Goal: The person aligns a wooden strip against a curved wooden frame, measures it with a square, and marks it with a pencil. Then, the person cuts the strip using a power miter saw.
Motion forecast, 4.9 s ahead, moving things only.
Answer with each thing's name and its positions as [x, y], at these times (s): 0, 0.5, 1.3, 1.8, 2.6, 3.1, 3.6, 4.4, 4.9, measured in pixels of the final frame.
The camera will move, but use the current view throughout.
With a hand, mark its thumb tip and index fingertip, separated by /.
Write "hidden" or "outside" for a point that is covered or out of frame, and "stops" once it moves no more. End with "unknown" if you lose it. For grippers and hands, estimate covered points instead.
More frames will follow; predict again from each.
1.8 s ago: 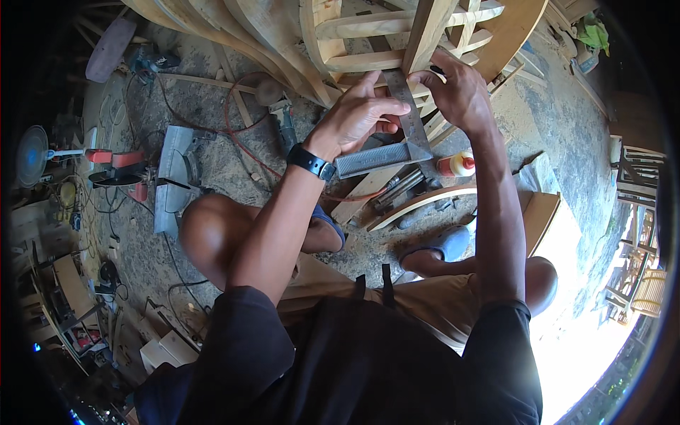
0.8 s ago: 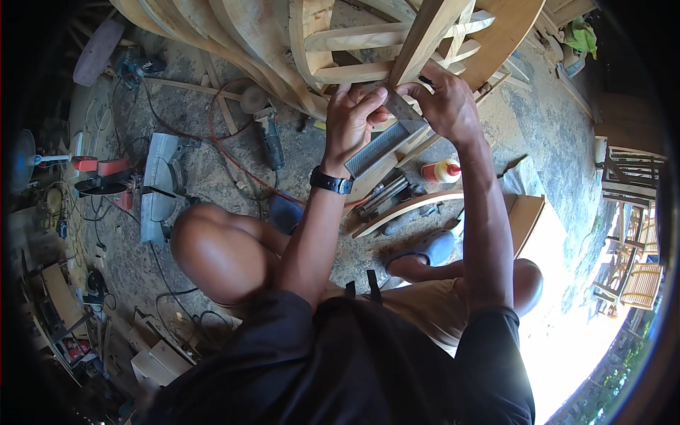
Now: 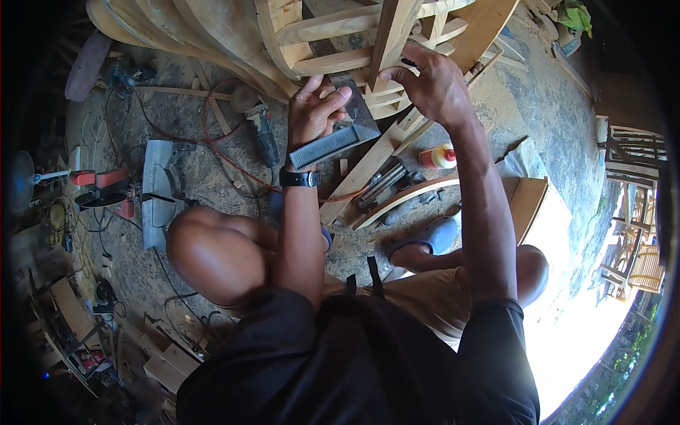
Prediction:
metal try square: [357, 122] [381, 110] [375, 108] [366, 106] [377, 109] [382, 111] [392, 109] [395, 110] [391, 99]
long wooden strip: [396, 30] [404, 22] [414, 9] [414, 7] outside outside outside outside outside
dark marking pencil: [409, 63] [412, 64] [413, 64] [413, 64] [413, 66] [416, 64] [359, 96] [362, 81] [373, 100]
left hand: [347, 87]/[339, 82] [364, 75]/[357, 61] [364, 79]/[358, 61] [388, 84]/[360, 71] [393, 80]/[368, 71] [394, 84]/[357, 69] [409, 107]/[392, 84] [395, 92]/[359, 93] [399, 90]/[364, 85]
right hand: [384, 71]/[390, 52] [387, 73]/[391, 55] [388, 73]/[388, 53] [389, 76]/[391, 55] [392, 75]/[391, 56] [401, 75]/[396, 50] [324, 162]/[310, 135] [318, 128]/[324, 119] [325, 146]/[331, 135]

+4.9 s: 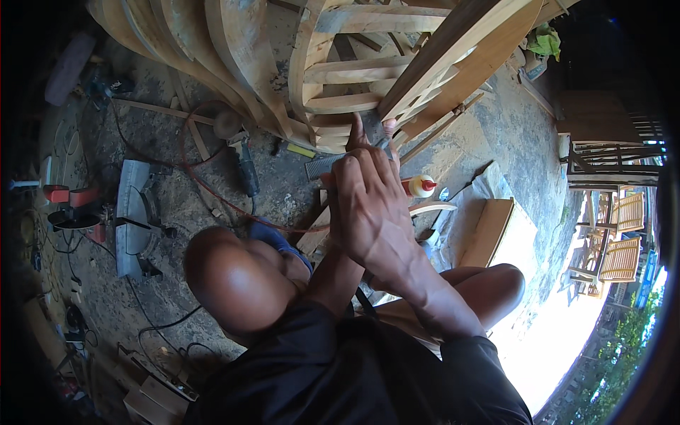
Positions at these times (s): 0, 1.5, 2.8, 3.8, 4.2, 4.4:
metal try square: [374, 133] [369, 129] [350, 189] stops
long wooden strip: [452, 45] [463, 42] [618, 156] [88, 386] [61, 339] [63, 335]
dark marking pencil: [381, 143] [480, 35] hidden hidden hidden hidden
left hand: [390, 128]/[356, 121] [390, 120]/[353, 107] [337, 216]/[343, 219] [282, 421]/[237, 396] [73, 331]/[57, 314] [67, 327]/[60, 310]
right hand: [334, 184]/[342, 174] [444, 6]/[465, 24] unknown

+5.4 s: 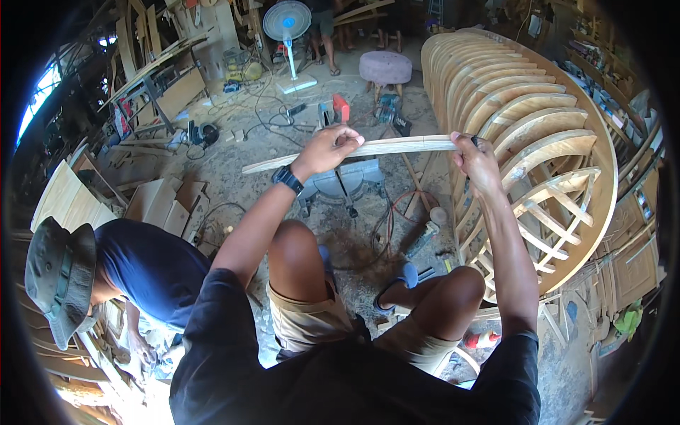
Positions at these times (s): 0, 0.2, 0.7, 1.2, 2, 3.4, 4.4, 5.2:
long wooden strip: [356, 149] [343, 161] [292, 187] [283, 199] [285, 197] stops
dark marking pencil: [475, 141] [450, 141] hidden hidden hidden hidden hidden hidden
miter saw with red handle: [334, 117] [334, 117] [334, 117] [334, 117] [334, 117] [343, 157] stops
left hand: [363, 140]/[357, 142] [353, 159]/[343, 171] [313, 180]/[298, 193] [301, 193]/[289, 203] [308, 191]/[298, 192] [312, 188]/[303, 189] stops
right hand: [454, 132]/[453, 150] [429, 137]/[432, 156] [387, 219]/[386, 217] [374, 230]/[373, 229] [360, 120]/[362, 118] [363, 135]/[368, 129] stops

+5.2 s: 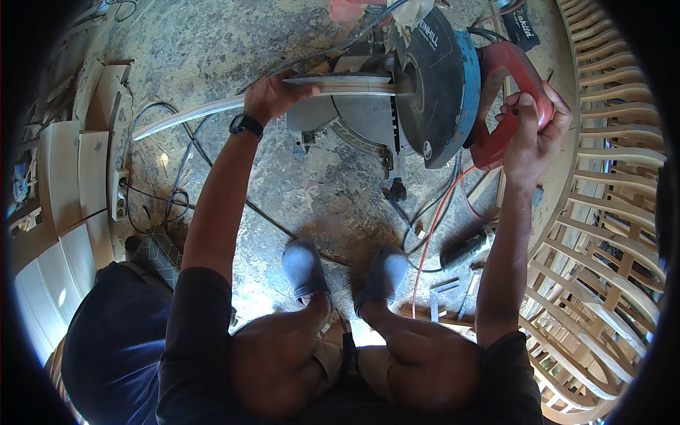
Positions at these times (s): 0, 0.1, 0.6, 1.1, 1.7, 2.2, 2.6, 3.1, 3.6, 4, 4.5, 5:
long wooden strip: [261, 98] [261, 98] [261, 98] [262, 97] [267, 97] [266, 108] [279, 96] [290, 87] [281, 88] [265, 88] [262, 91] [259, 92]
miter saw with red handle: [433, 87] [433, 88] [430, 95] [427, 105] [438, 37] [414, 26] [434, 34] [424, 57] [414, 60] [403, 61] [401, 69] [405, 73]
left hand: [317, 92]/[295, 76] [318, 92]/[296, 77] [318, 92]/[295, 77] [317, 92]/[292, 76] [314, 94]/[289, 82] [290, 107]/[269, 88] [311, 97]/[286, 76] [307, 92]/[286, 82] [301, 88]/[283, 82] [293, 87]/[277, 77] stops
right hand: [524, 96]/[539, 86] [524, 95]/[539, 85] [517, 113]/[535, 103] [504, 134]/[522, 126] outside outside outside [531, 28]/[537, 20] [534, 61]/[545, 51] [511, 71]/[526, 55] [505, 84]/[526, 68] [513, 91]/[531, 72]

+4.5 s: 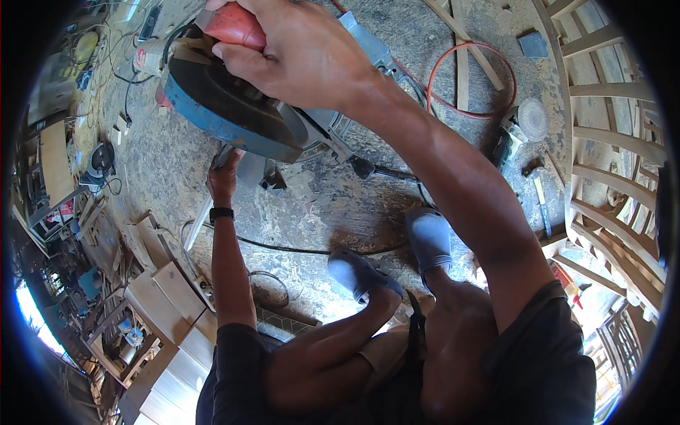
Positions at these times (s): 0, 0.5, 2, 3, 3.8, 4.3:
miter saw with red handle: [236, 104] [238, 105] [236, 106] [243, 105] [235, 136] [225, 140]
right hand: [231, 52]/[229, 8] [237, 48]/[235, 3] [237, 46]/[236, 3] [249, 49]/[246, 1] [323, 56]/[322, 19] [313, 58]/[317, 15]

